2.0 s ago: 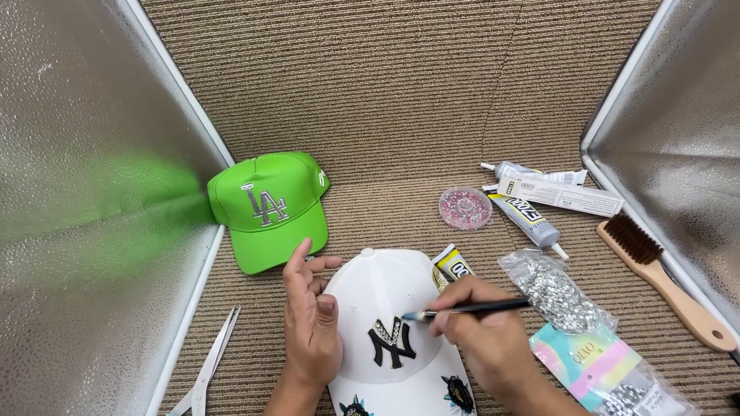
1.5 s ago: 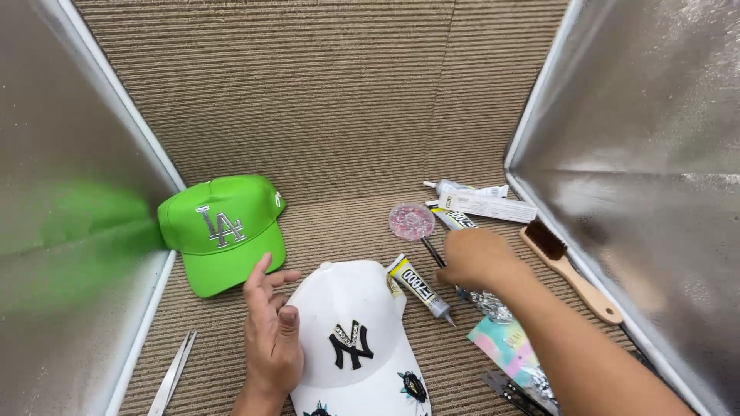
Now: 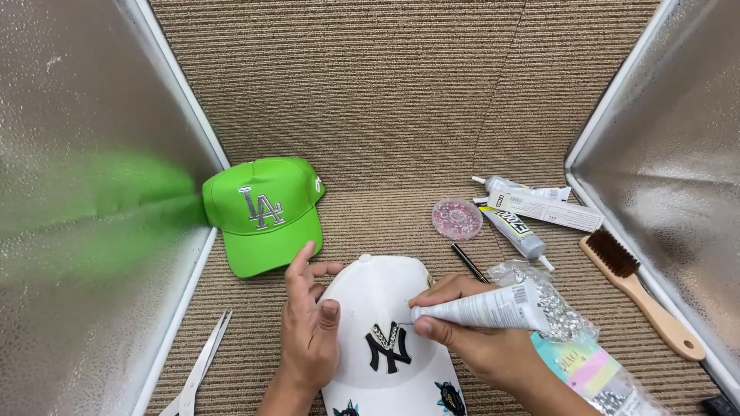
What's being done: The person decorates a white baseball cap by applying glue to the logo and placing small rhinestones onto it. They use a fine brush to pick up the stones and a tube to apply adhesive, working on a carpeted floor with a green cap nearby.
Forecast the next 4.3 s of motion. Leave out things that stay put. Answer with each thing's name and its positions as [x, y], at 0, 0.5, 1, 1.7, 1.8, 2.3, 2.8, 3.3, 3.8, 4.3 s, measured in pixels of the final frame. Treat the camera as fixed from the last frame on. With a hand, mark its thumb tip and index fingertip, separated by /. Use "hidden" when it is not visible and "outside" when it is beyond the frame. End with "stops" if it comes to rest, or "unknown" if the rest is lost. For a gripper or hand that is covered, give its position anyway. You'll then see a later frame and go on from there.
white NY baseball cap: [387, 342] [388, 342] [387, 343] [384, 345] [383, 347] [372, 357] [378, 355] [378, 355] [399, 349] [410, 348]
black rhinestone picker pen with blue tip: [473, 267] [473, 267] [473, 267] [473, 267] [473, 267] [473, 267] [473, 267] [473, 267] [473, 267] [501, 282]
silver and yellow E7000 glue tube: [478, 310] [476, 315] [477, 315] [474, 311] [488, 288] [515, 271] [489, 305] [508, 270] [467, 315] [467, 327]
left hand: [330, 297]/[310, 245] [332, 298]/[310, 246] [332, 298]/[310, 246] [333, 299]/[309, 247] [332, 298]/[311, 248] [323, 302]/[306, 248] [325, 301]/[308, 247] [329, 304]/[305, 248] [337, 314]/[308, 245] [339, 310]/[309, 247]
right hand: [417, 331]/[419, 312] [410, 335]/[414, 317] [412, 335]/[416, 316] [411, 331]/[413, 312] [420, 304]/[423, 286] [458, 292]/[452, 271] [429, 328]/[433, 304] [479, 277]/[467, 265] [462, 334]/[486, 301] [492, 296]/[519, 281]

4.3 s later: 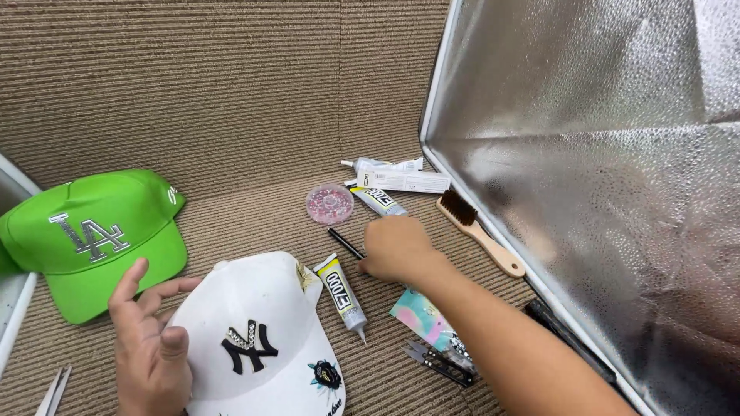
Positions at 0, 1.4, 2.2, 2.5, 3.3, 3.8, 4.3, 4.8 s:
black rhinestone picker pen with blue tip: [357, 253] [483, 271] [485, 263] [484, 267] [470, 293] [482, 278] [429, 269] [332, 278]
left hand: [173, 324]/[140, 264] [285, 345]/[276, 300] [461, 330]/[465, 277] [449, 320]/[456, 266] [451, 337]/[438, 260] [380, 300]/[332, 217] [131, 319]/[145, 237] [161, 319]/[156, 248]
right hand: [363, 268]/[385, 249] [469, 285]/[468, 284] [476, 277]/[477, 279] [476, 282]/[477, 283] [465, 313]/[460, 314] [469, 295]/[467, 294] [414, 277]/[408, 276] [306, 291]/[301, 286]

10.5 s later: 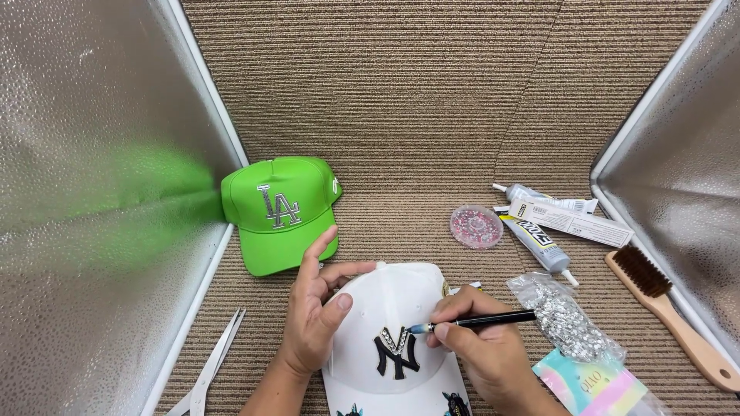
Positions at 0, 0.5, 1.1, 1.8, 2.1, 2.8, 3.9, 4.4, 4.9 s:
white NY baseball cap: [393, 348] [392, 347] [393, 348] [394, 348] [393, 348] [390, 354] [395, 358] [396, 367] [392, 364]
black rhinestone picker pen with blue tip: [472, 322] [470, 323] [472, 321] [470, 324] [469, 323] [581, 323] [660, 382] [656, 375] [656, 374]
left hand: [349, 301]/[336, 230] [349, 301]/[336, 230] [348, 302]/[335, 231] [350, 302]/[336, 230] [348, 302]/[335, 230] [345, 297]/[333, 229] [322, 285]/[328, 267] [328, 291]/[341, 260] [333, 290]/[323, 259]
right hand: [440, 331]/[440, 323] [437, 332]/[437, 325] [442, 330]/[442, 321] [436, 332]/[438, 326] [436, 333]/[437, 325] [559, 301]/[538, 319] [628, 368]/outside [630, 366]/outside [637, 374]/outside

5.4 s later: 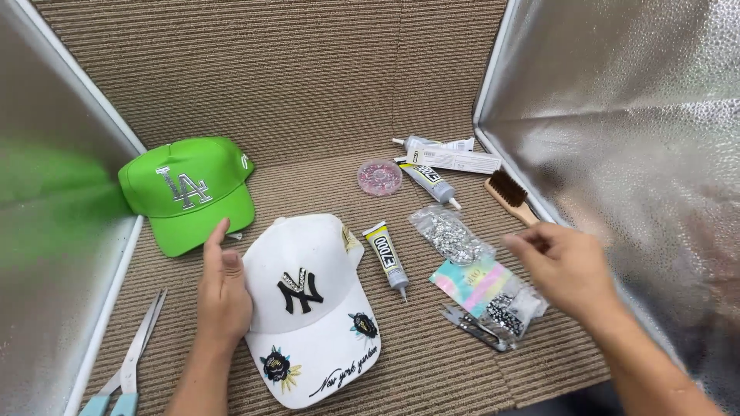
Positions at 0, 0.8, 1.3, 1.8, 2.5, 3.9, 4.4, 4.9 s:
white NY baseball cap: [305, 302] [298, 304] [291, 302] stops
silver and yellow E7000 glue tube: [387, 259] [422, 216] [380, 274] [376, 282] [376, 284] [372, 288] [371, 289] [416, 263]
right hand: [511, 241]/[513, 250] [398, 224]/[391, 217] [343, 299]/[335, 278] [333, 304]/[331, 282] [329, 302]/[334, 285] [324, 306]/[328, 289] [325, 308]/[327, 296] [366, 288]/[360, 269]

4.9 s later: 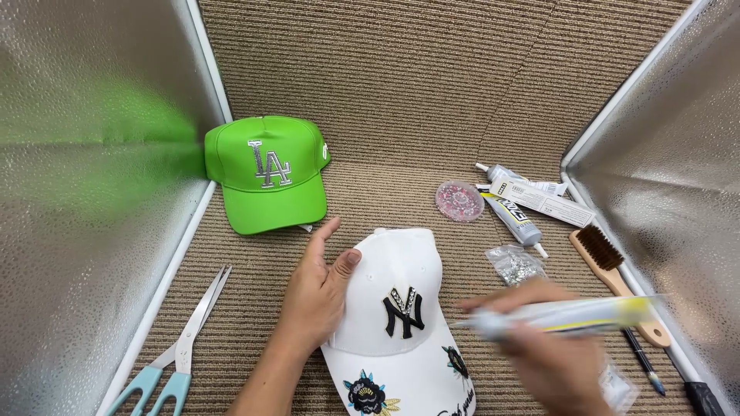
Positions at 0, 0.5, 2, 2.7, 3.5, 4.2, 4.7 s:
black rhinestone picker pen with blue tip: [637, 349] [637, 349] [663, 345] [626, 339] [630, 332] stops
silver and yellow E7000 glue tube: [557, 317] [525, 291] [493, 323] stops
left hand: [356, 246]/[335, 216] [352, 248]/[326, 216] [342, 255]/[328, 228] [341, 259]/[322, 230] stops
right hand: [503, 331]/[501, 309] [517, 284]/[512, 315] [684, 365]/[697, 365] [609, 350]/[600, 338] [612, 339]/[614, 338] [608, 339]/[614, 340] [606, 334]/[618, 337]

